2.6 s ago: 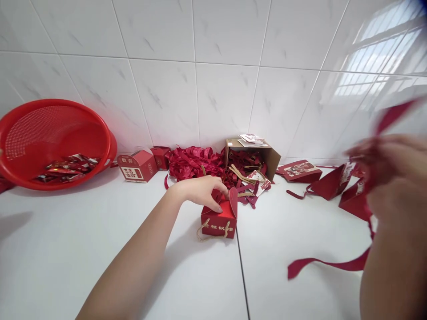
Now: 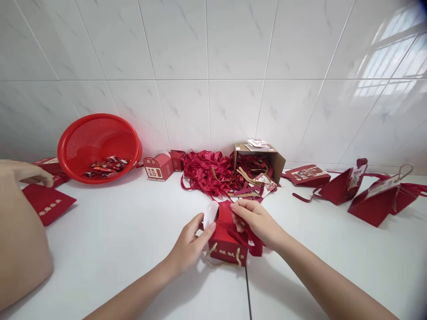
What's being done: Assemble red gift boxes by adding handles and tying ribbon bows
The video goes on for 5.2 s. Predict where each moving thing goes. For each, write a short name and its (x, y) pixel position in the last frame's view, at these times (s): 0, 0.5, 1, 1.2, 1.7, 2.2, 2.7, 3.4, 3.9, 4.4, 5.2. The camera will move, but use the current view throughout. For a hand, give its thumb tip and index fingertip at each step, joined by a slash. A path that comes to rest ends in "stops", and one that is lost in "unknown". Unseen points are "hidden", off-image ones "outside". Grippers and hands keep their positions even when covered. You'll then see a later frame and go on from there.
red satin ribbon: (250, 233) (248, 237) (230, 216) (228, 216) (235, 215) (232, 215) (231, 218) (230, 215) (233, 217) (232, 215) (234, 178)
left hand: (216, 223)/(213, 230) (214, 225)/(211, 231) (203, 222)/(196, 230) (190, 221)/(183, 222) (215, 213)/(204, 227) (206, 210)/(190, 217) (208, 218)/(197, 224) (199, 208)/(203, 202) (194, 169)/(201, 178) unknown
right hand: (228, 205)/(236, 222) (219, 216)/(229, 227) (236, 202)/(237, 210) (262, 206)/(263, 215) (259, 221)/(265, 221) (287, 219)/(295, 225) (279, 234)/(283, 243) (263, 220)/(259, 212) (291, 182)/(289, 182) (275, 149)/(274, 152) (241, 172)/(235, 171)

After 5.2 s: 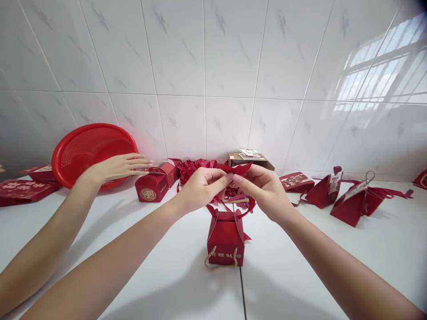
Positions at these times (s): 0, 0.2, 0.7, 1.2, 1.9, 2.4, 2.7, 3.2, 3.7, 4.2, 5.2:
red gift box with rope handles: (226, 241) (226, 241) (226, 241) (226, 241) (228, 239) (229, 239) (232, 241) (242, 252) (239, 257) (239, 262) (234, 262)
red satin ribbon: (230, 182) (227, 186) (230, 185) (226, 222) (228, 221) (229, 225) (233, 226) (232, 224) (235, 232) (237, 237) (231, 238)
left hand: (235, 177)/(227, 195) (223, 179)/(216, 198) (204, 193)/(209, 191) (162, 237)/(161, 243) (222, 222)/(211, 220) (221, 222)/(210, 223) (210, 229)/(207, 232) (230, 223)/(227, 238) (224, 236)/(235, 238) (228, 237)/(231, 243) (218, 228)/(207, 241)
right hand: (235, 177)/(231, 176) (240, 179)/(231, 181) (263, 186)/(255, 186) (295, 219)/(295, 219) (230, 233)/(227, 214) (236, 232)/(237, 211) (255, 231)/(268, 239) (242, 221)/(243, 232) (238, 240)/(239, 245) (244, 244)/(244, 244) (255, 243)/(258, 245)

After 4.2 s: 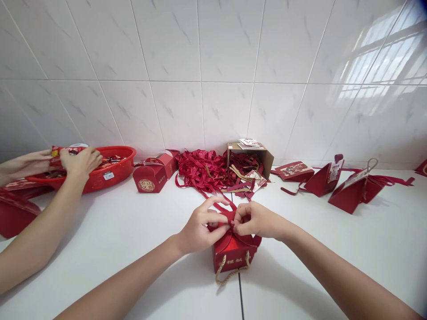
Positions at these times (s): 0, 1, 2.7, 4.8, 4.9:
red gift box with rope handles: (233, 248) (229, 247) (336, 192) (323, 187) (323, 187)
red satin ribbon: (232, 224) (226, 225) (353, 188) hidden (343, 184)
red gift box with gold lettering: (149, 177) (149, 177) (149, 177) (214, 215) (225, 214)
red satin ribbon: hidden hidden (222, 209) (302, 216) (291, 219)
left hand: (223, 224)/(226, 230) (213, 216)/(202, 228) (224, 247)/(229, 232) (207, 219)/(201, 190) (217, 223)/(213, 188)
right hand: (239, 231)/(239, 231) (250, 230)/(252, 232) (307, 188)/(310, 186) (291, 187)/(301, 198) (276, 192)/(285, 204)

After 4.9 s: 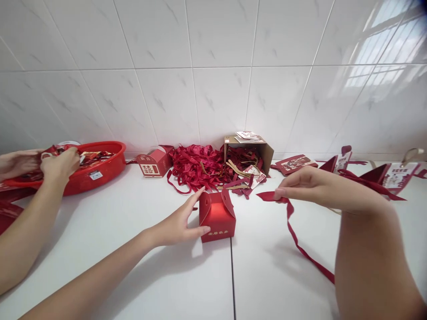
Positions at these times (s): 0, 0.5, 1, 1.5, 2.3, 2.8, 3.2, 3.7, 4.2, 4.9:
red gift box with gold lettering: (217, 218) (218, 217) (220, 224) (219, 224) (219, 222) (228, 224) (230, 227) (231, 230) (228, 229) (223, 229)
red satin ribbon: (292, 229) (269, 227) (265, 230) (261, 230) (255, 199) (253, 222) (246, 226) (245, 227) (234, 209) (232, 210)
left hand: (208, 228)/(204, 187) (226, 213)/(229, 198) (228, 212)/(234, 203) (224, 198)/(227, 204) (217, 209)/(215, 195) (217, 201)/(219, 199) (217, 203)/(220, 199) (217, 199)/(215, 206) (170, 208)/(164, 206) (218, 209)/(214, 207)
right hand: (274, 194)/(285, 208) (237, 184)/(248, 200) (230, 189)/(238, 206) (231, 195)/(240, 202) (310, 164)/(312, 164) (243, 197)/(256, 206) (218, 203)/(234, 210) (217, 205)/(227, 214) (256, 190)/(257, 193) (254, 211)/(256, 205)

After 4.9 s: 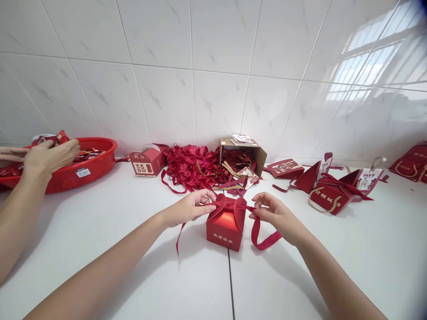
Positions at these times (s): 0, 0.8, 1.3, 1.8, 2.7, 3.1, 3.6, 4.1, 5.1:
red gift box with gold lettering: (225, 225) (228, 228) (232, 226) (236, 229) stops
red satin ribbon: (232, 207) (229, 212) (230, 212) (235, 209) (239, 203) (241, 201) (242, 197) (241, 177) (237, 179)
left hand: (219, 206)/(214, 205) (216, 227)/(205, 224) (206, 217)/(192, 217) (199, 204)/(195, 196) (210, 155)/(214, 155) (234, 140)/(236, 140) (244, 142)/(240, 120) (242, 170)/(240, 145) (220, 160)/(232, 163)
right hand: (253, 208)/(254, 203) (246, 211)/(250, 224) (251, 212)/(263, 224) (269, 199)/(271, 202) (287, 164)/(278, 163) (280, 139)/(271, 138) (259, 144)/(253, 146) (251, 171)/(237, 172) (250, 179)/(238, 173)

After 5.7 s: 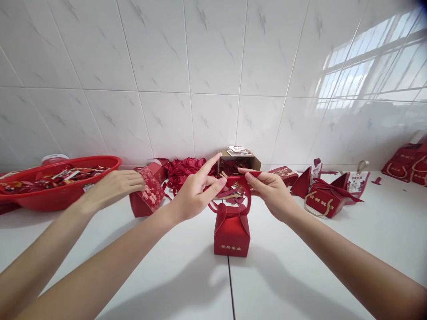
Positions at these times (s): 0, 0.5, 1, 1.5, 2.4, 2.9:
red gift box with gold lettering: (232, 233) (232, 233) (232, 233) (237, 231) (237, 234) (234, 254)
red satin ribbon: (234, 182) (235, 187) (236, 216) (236, 219) (234, 223) (231, 223)
left hand: (228, 180)/(220, 154) (219, 185)/(221, 168) (172, 210)/(177, 204) (223, 217)/(213, 214) (213, 242)/(218, 245) (226, 223)/(233, 229)
right hand: (246, 173)/(236, 169) (248, 176)/(239, 178) (302, 223)/(317, 232) (251, 212)/(247, 209) (259, 221)/(264, 233) (230, 221)/(231, 231)

